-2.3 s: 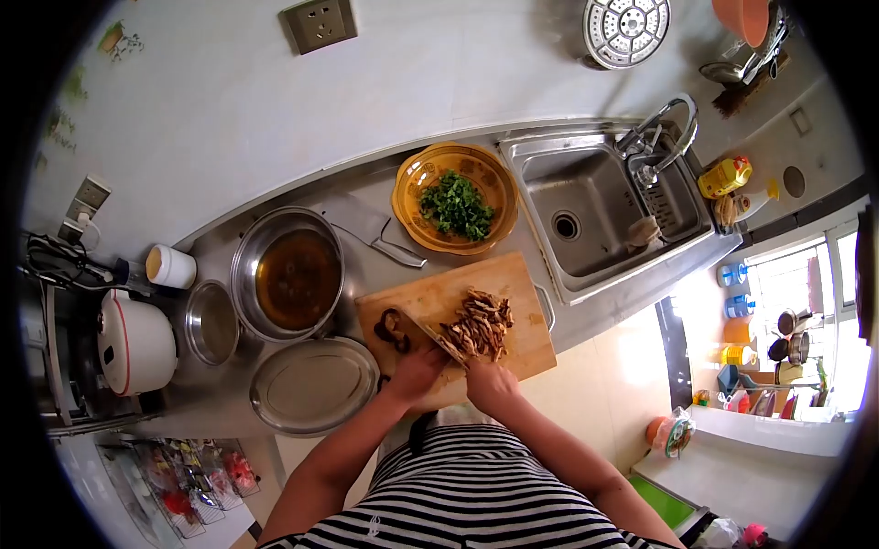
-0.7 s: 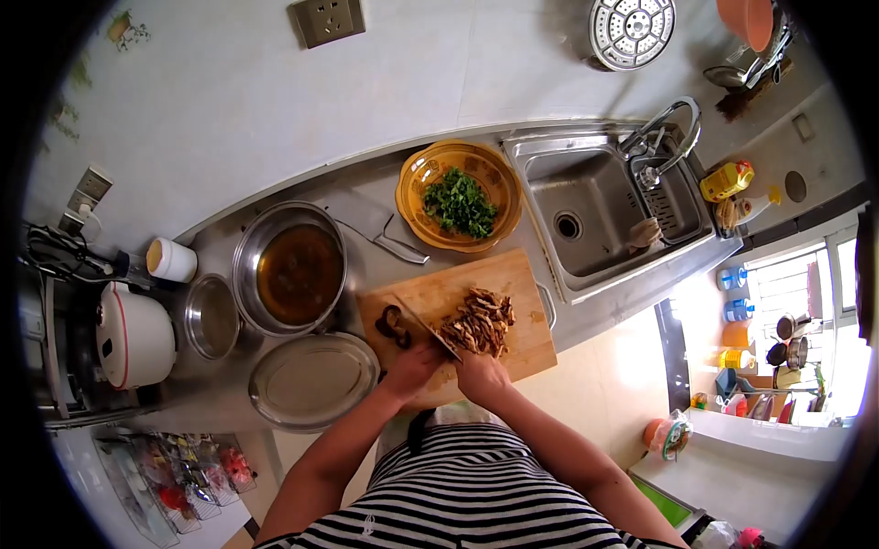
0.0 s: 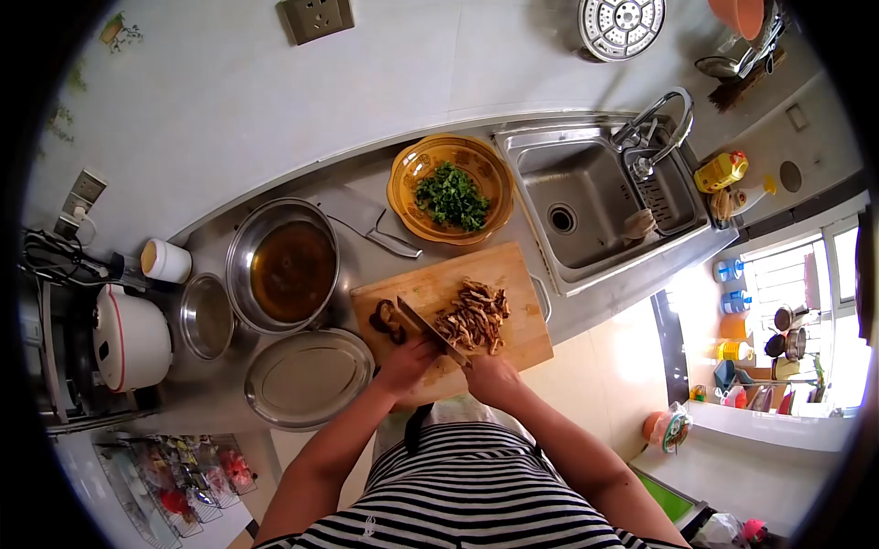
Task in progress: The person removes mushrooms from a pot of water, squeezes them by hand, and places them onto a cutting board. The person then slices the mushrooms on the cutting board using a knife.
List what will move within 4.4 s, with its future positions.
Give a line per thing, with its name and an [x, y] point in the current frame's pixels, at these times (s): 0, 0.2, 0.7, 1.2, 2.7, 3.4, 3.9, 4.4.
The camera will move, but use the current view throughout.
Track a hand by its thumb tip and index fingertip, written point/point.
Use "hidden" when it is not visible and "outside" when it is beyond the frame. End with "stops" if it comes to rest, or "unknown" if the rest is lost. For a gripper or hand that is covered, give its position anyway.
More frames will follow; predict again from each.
steel cleaver: [427, 328] [423, 308] [423, 330] [423, 331] [415, 314] [442, 304] [433, 317] [419, 312]
left hand: [430, 359]/[442, 348] [429, 363]/[441, 350] [423, 359]/[433, 347] [423, 360]/[435, 348] [421, 361]/[432, 352] [414, 365]/[414, 349] [430, 353]/[440, 342] [425, 356]/[438, 349]
right hand: [461, 365]/[470, 367] [451, 352]/[458, 354] [462, 372]/[468, 374] [456, 366]/[460, 366] [441, 356]/[449, 359] [458, 351]/[463, 349] [462, 360]/[468, 363] [452, 357]/[457, 358]

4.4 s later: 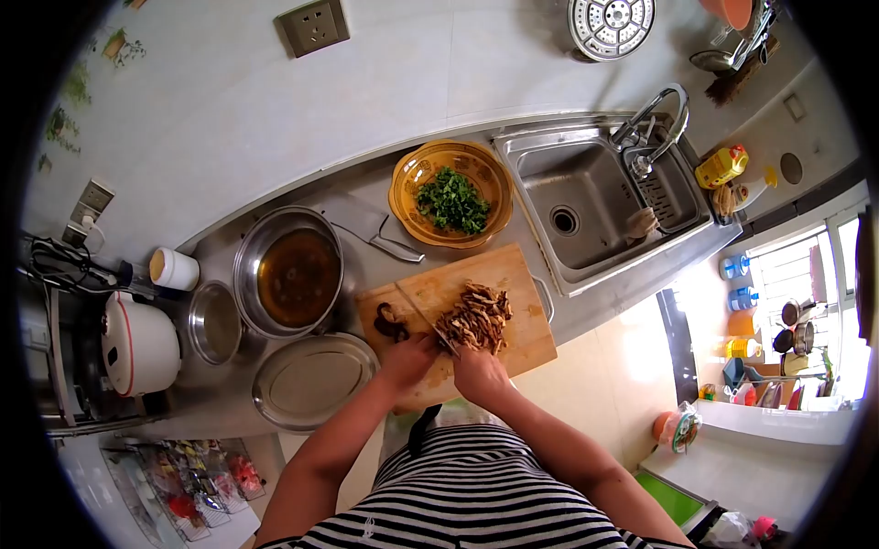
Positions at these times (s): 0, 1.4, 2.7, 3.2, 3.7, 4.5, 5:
steel cleaver: [422, 314] [428, 319] [425, 309] [419, 304] [413, 314] [407, 319] [438, 306]
bunch of dark mushroom caps: [390, 323] [388, 318] [426, 341] [427, 342] [424, 348] [419, 353] [411, 351]
left hand: [429, 358]/[442, 351] [405, 347]/[409, 337] [425, 351]/[435, 341] [419, 357]/[433, 345] [419, 360]/[430, 349] [416, 364]/[427, 355] [410, 361]/[408, 345]
right hand: [455, 358]/[460, 359] [448, 363]/[456, 365] [451, 352]/[457, 355] [445, 351]/[449, 353] [441, 360]/[449, 363] [438, 363]/[447, 367] [460, 348]/[467, 350]

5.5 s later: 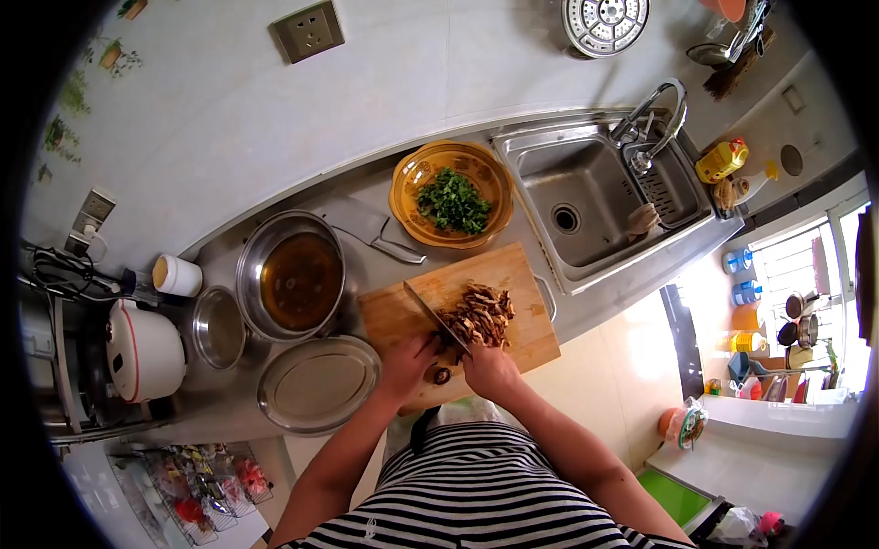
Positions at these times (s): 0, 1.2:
steel cleaver: [435, 316] [422, 332]

